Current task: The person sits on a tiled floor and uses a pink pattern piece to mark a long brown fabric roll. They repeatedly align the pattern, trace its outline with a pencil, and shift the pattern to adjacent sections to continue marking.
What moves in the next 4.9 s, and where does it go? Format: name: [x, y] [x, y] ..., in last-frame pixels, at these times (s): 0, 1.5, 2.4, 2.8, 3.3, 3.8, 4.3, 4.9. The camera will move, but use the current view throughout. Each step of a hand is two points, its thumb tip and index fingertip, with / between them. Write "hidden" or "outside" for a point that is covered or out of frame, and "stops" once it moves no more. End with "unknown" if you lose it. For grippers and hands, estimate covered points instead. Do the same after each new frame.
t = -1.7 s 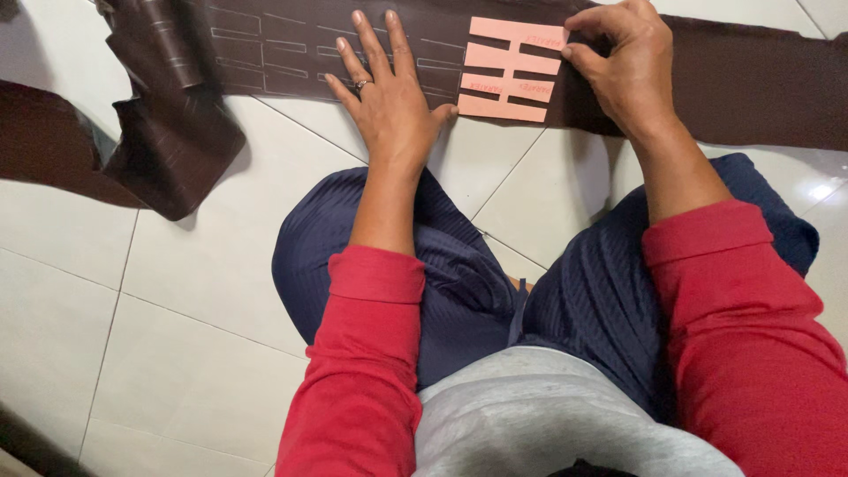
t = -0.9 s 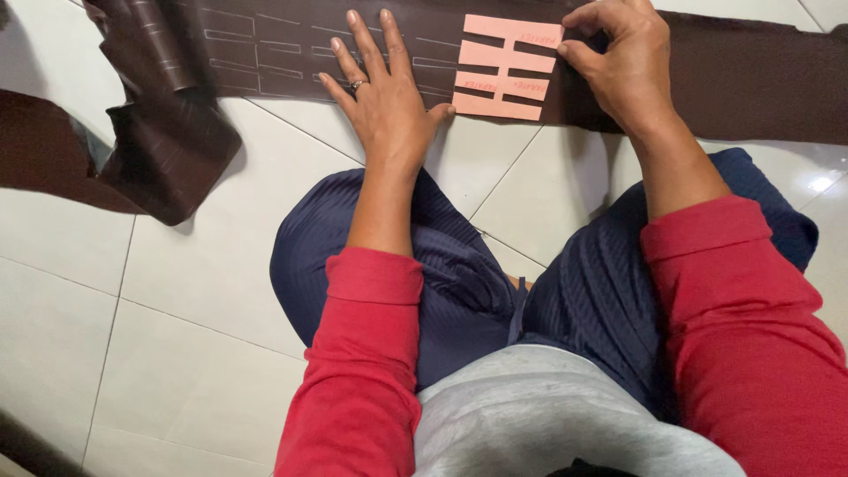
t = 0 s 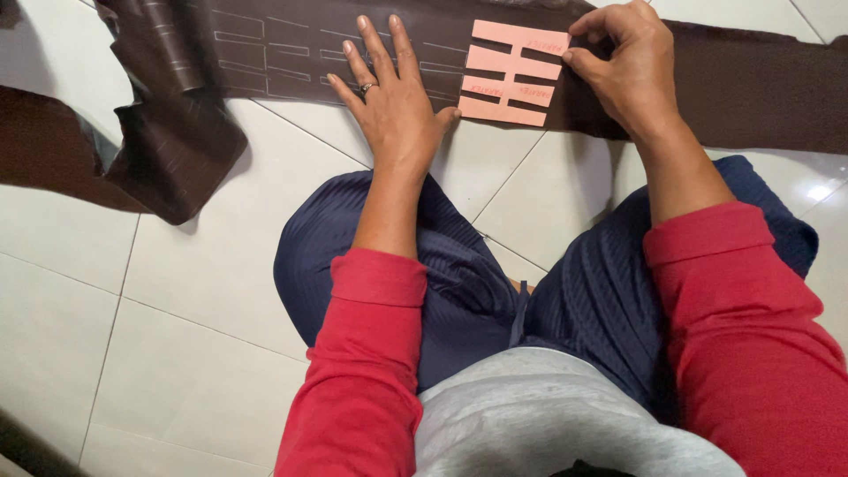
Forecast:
thin yellow marking pencil: hidden [580, 52] hidden hidden hidden hidden [478, 78] [456, 96]
left hand: [457, 117]/[388, 19] [517, 159]/[525, 106] [521, 189]/[517, 118] [515, 195]/[521, 118] [520, 195]/[525, 117] [512, 172]/[516, 110] [507, 175]/[517, 118] [507, 178]/[504, 144]
right hand: [574, 56]/[581, 35] [627, 0]/[592, 23] [549, 73]/[565, 20] [557, 56]/[564, 28] [560, 52]/[567, 29] [558, 42]/[573, 25] [502, 80]/[495, 77] [474, 98]/[471, 91]

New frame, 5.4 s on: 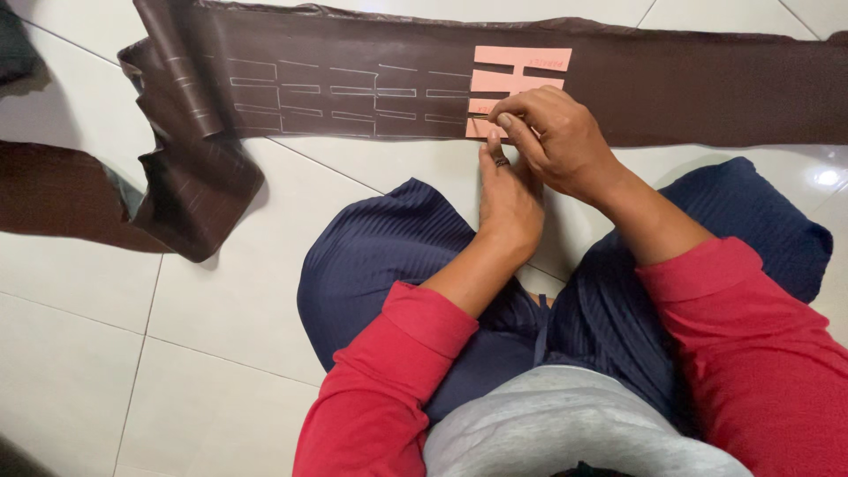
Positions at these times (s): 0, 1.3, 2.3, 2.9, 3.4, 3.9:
thin yellow marking pencil: [482, 118] [483, 93] [494, 88] [489, 71] [499, 64] [541, 64]
left hand: [531, 194]/[531, 145] [529, 193]/[527, 151] [524, 190]/[529, 136] [528, 189]/[534, 133] [526, 186]/[528, 134] [529, 181]/[531, 128]
right hand: [503, 119]/[502, 114] [506, 98]/[502, 95] [514, 83]/[511, 79] [513, 75]/[507, 70] [522, 66]/[518, 64] [565, 55]/[561, 61]

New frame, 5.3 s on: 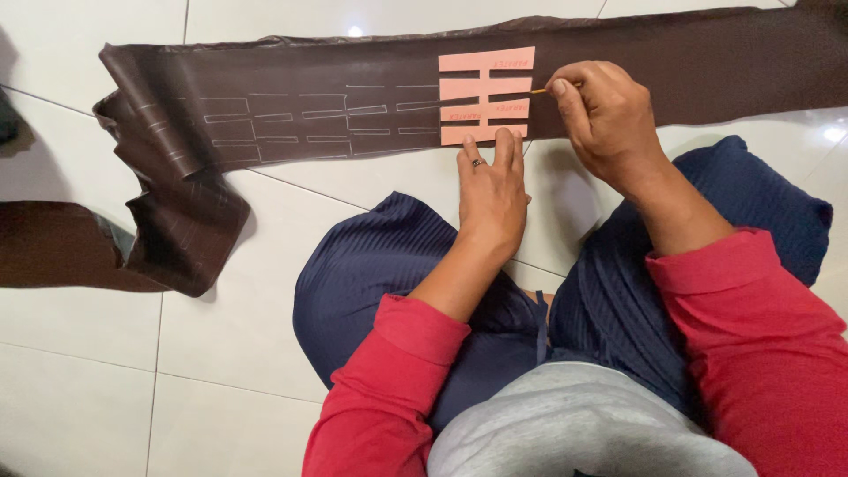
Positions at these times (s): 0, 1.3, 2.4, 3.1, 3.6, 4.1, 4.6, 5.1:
pink slotted pattern piece: [485, 97] [484, 100] [483, 99] [484, 101] [483, 101] [486, 102] [501, 98] [503, 97]
thin yellow marking pencil: [542, 90] [537, 104] [523, 122] [529, 132] [537, 132] [531, 147] [503, 153] [549, 99]
left hand: [525, 195]/[511, 129] [524, 198]/[510, 131] [522, 203]/[509, 134] [523, 202]/[504, 135] [520, 194]/[506, 139] [486, 141]/[485, 148] [505, 134]/[503, 127] [489, 124]/[508, 122]
right hand: [559, 83]/[558, 85] [551, 104]/[550, 101] [537, 117]/[538, 114] [543, 132]/[540, 127] [551, 130]/[548, 125] [549, 141]/[547, 140] [523, 152]/[521, 145] [568, 89]/[560, 95]

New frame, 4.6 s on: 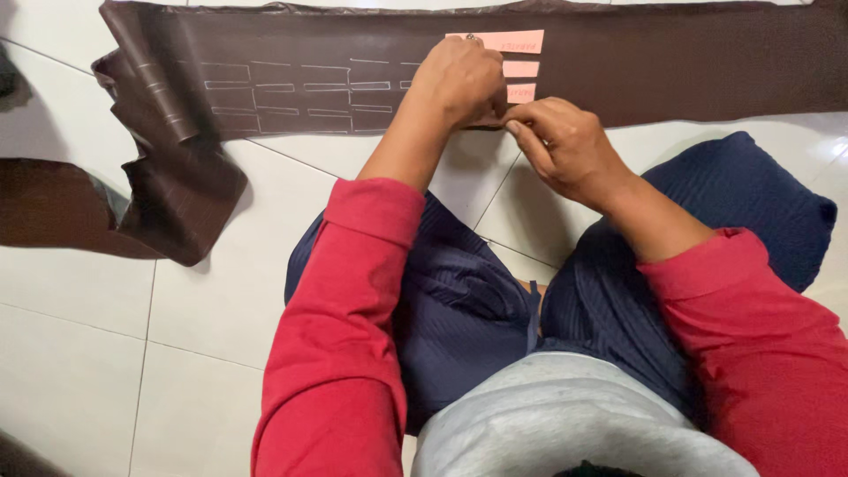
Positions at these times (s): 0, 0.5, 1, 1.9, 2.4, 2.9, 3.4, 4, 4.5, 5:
pink slotted pattern piece: [497, 76] [498, 74] [558, 33] outside [499, 73] [501, 61] [484, 59] outside [537, 14] [532, 67]
long brown leather-like fabric strip: [419, 64] [419, 64] [464, 70] [426, 64] stops
thin yellow marking pencil: [493, 129] [543, 74] hidden hidden hidden hidden hidden hidden hidden outside
left hand: [499, 113]/[497, 106] [483, 101]/[502, 99] [410, 60]/outside [368, 40]/outside [367, 51]/outside [384, 68]/outside [391, 69]/outside [382, 69]/[288, 5] [378, 64]/[286, 6] [368, 59]/[287, 10]
right hand: [513, 128]/[512, 121] [561, 64]/[553, 71] [608, 46]/[633, 9] outside [546, 45]/[557, 17] [545, 28]/[555, 5] [524, 29]/[530, 7] outside outside [580, 18]/[590, 9]

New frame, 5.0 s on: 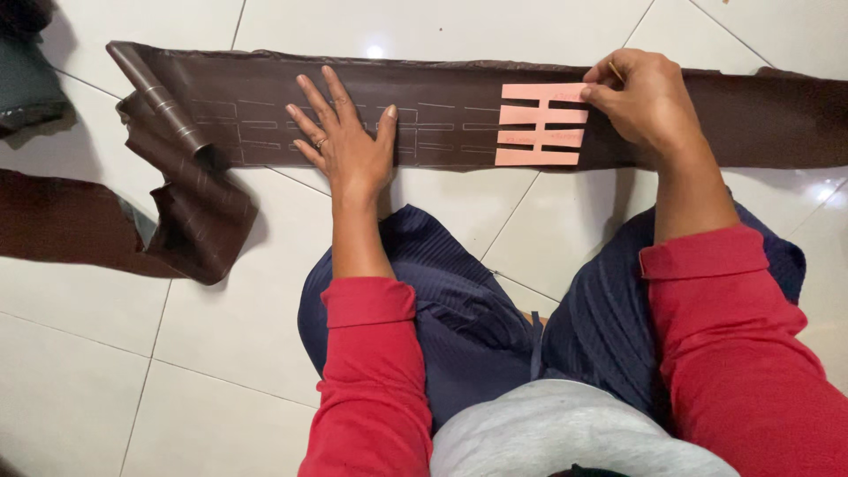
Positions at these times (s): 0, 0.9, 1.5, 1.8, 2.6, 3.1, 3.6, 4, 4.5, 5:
pink slotted pattern piece: [542, 125] [491, 113] stops
long brown leather-like fabric strip: [440, 117] [553, 126] [549, 133] [552, 125] [562, 111] [533, 134] [567, 78] [564, 37] [565, 61] [574, 89]
thin yellow marking pencil: [615, 69] hidden hidden hidden outside hidden hidden hidden hidden hidden
left hand: [394, 114]/[325, 70] [345, 75]/[284, 40] [362, 45]/[290, 11] [359, 40]/[285, 11] [378, 14]/outside [353, 21]/[280, 2] [322, 9]/outside outside outside [343, 32]/outside
right hand: [588, 89]/[597, 81] outside [825, 346]/outside [817, 380]/[821, 389] outside unknown

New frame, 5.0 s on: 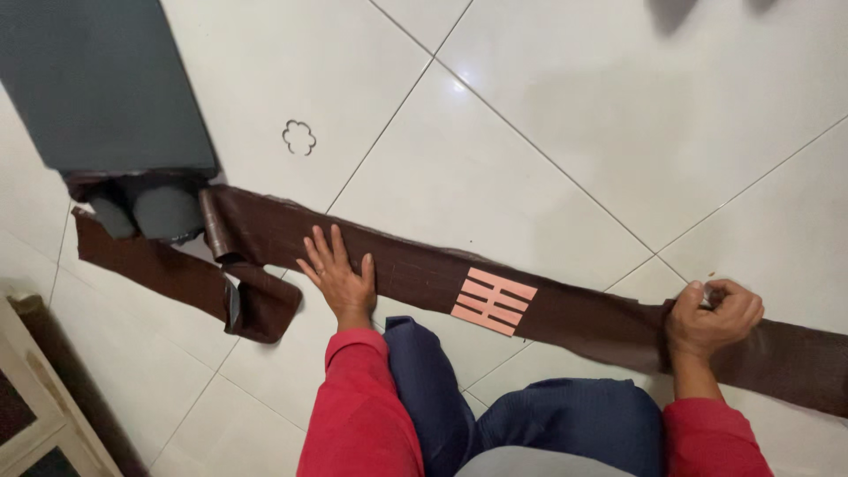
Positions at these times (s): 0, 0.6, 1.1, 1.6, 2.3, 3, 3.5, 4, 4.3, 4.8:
pink slotted pattern piece: [493, 302] [493, 302] [493, 302] [493, 302] [552, 355] [529, 373] [534, 375] [547, 381] [552, 373] [536, 369]
long brown leather-like fabric strip: [543, 314] [533, 456] [539, 444] [497, 384] [493, 466] [484, 442] stops
thin yellow marking pencil: hidden hidden hidden hidden hidden hidden [558, 392] [561, 390] [603, 391] hidden
left hand: [373, 248]/[333, 216] [375, 305]/[324, 273] [502, 475]/[486, 433] [505, 421]/[485, 397] [478, 378]/[452, 333] [481, 376]/[451, 332] [510, 396]/[494, 359] [517, 401]/[510, 364] [516, 397]/[515, 366] [507, 380]/[511, 356]
right hand: [704, 280]/[711, 283] [683, 346]/[699, 341] [603, 402]/[621, 378] [642, 410]/[689, 393] [522, 386]/[581, 379] [774, 443]/[821, 443] [546, 396]/[562, 379] [545, 386]/[563, 381] [564, 390]/[588, 391] [555, 383]/[565, 383]

